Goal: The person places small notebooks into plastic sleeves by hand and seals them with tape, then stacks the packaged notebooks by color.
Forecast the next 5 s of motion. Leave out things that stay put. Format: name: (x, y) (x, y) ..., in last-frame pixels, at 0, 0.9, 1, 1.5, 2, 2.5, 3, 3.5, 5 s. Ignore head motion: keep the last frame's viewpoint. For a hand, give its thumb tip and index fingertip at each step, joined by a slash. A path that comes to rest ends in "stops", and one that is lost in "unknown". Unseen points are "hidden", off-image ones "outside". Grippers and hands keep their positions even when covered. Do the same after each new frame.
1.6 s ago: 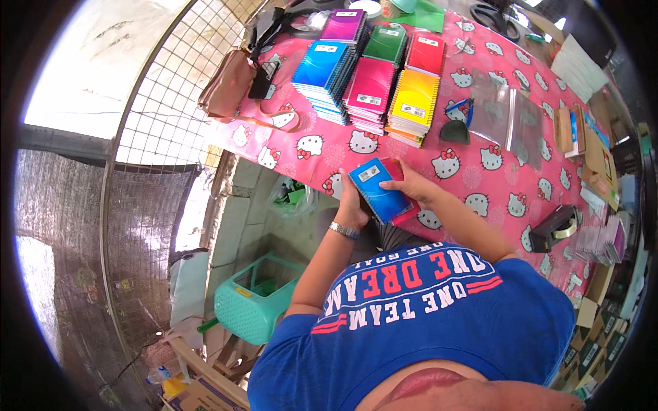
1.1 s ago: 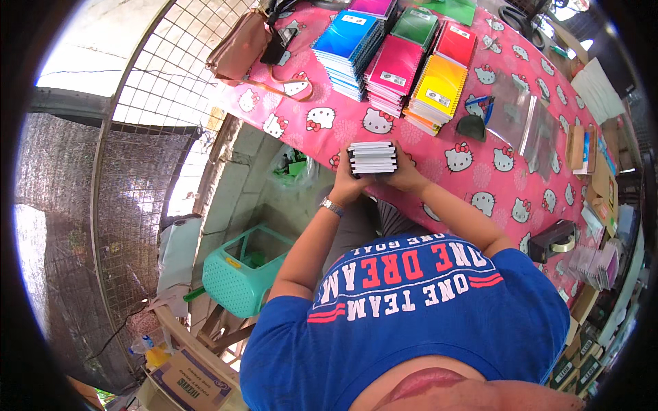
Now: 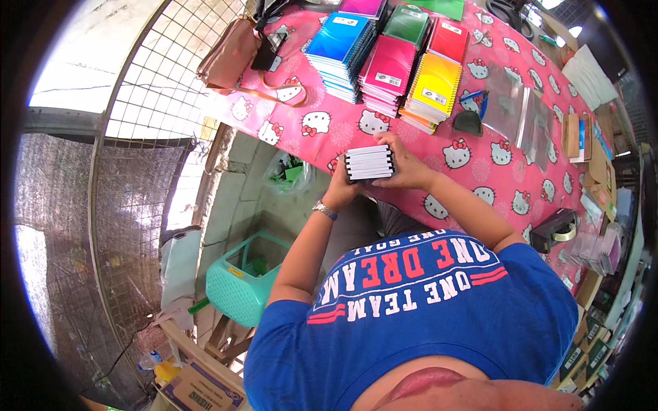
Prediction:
bundle of spiral notebooks with blue top cover: (369, 163) (322, 133) (327, 130) (347, 128) stops
purple spiral notebooks: (362, 7) (362, 7) (371, 1) outside (357, 163) (374, 148) (406, 162) (409, 153) hidden
green spiral notebooks: (406, 24) (406, 24) (406, 24) (406, 24) (393, 28) (383, 90) (375, 164) (399, 183) hidden
red spiral notebooks: (448, 39) (448, 39) (448, 39) (448, 39) (448, 39) (448, 39) (455, 37) (378, 154) (382, 225)
yellow spiral notebooks: (436, 82) (436, 82) (436, 82) (436, 82) (436, 82) (436, 82) (436, 82) (436, 82) (388, 189)
pink spiral notebooks: (391, 64) (391, 64) (391, 64) (391, 64) (391, 64) (391, 64) (391, 64) (391, 64) (363, 190)
left hand: (368, 181)/(357, 151) (313, 137)/(308, 134) (312, 136)/(302, 129) (314, 64)/(310, 52) (346, 156)/(347, 142) (341, 128)/(363, 119) (370, 157)/(370, 144) (366, 150)/(365, 133) (356, 194)/(362, 179)
right hand: (375, 179)/(382, 141) (372, 31)/(377, 33) (378, 8)/(389, 14) (360, 4)/(372, 3) (407, 22)/(423, 16) (394, 58)/(399, 32) (456, 29)/(471, 30) (444, 82)/(464, 68) (345, 17)/(328, 12)

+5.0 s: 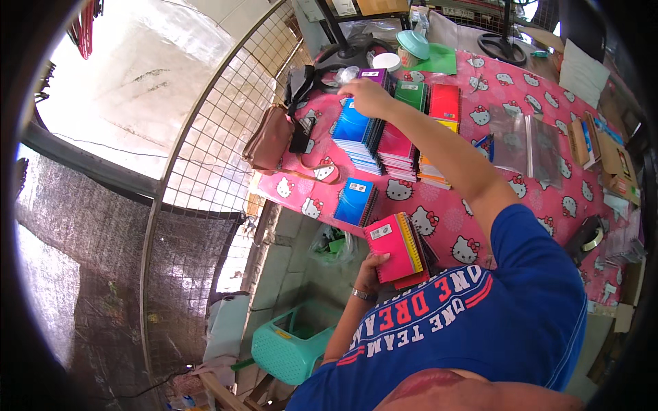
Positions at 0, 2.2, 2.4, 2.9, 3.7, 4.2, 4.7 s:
blue spiral notebooks: (353, 121) (400, 217) (354, 200) (354, 194) stops
purple spiral notebooks: (372, 77) (372, 77) (372, 77) (372, 77) (329, 94) (396, 194) (410, 200)
green spiral notebooks: (409, 96) (409, 96) (409, 96) (409, 96) (409, 96) (403, 101) (391, 159)
left hand: (386, 254)/(392, 241) (387, 231)/(377, 205) (336, 204)/(337, 198) (326, 191)/(322, 183) (336, 118)/(328, 102) (382, 199)/(384, 189) (371, 192)/(390, 182)
right hand: (353, 103)/(340, 101) (405, 236)/(399, 207) (362, 204)/(374, 178) (378, 153)/(385, 145) (349, 90)/(355, 84) (409, 93)/(423, 83) (391, 121)/(394, 94)

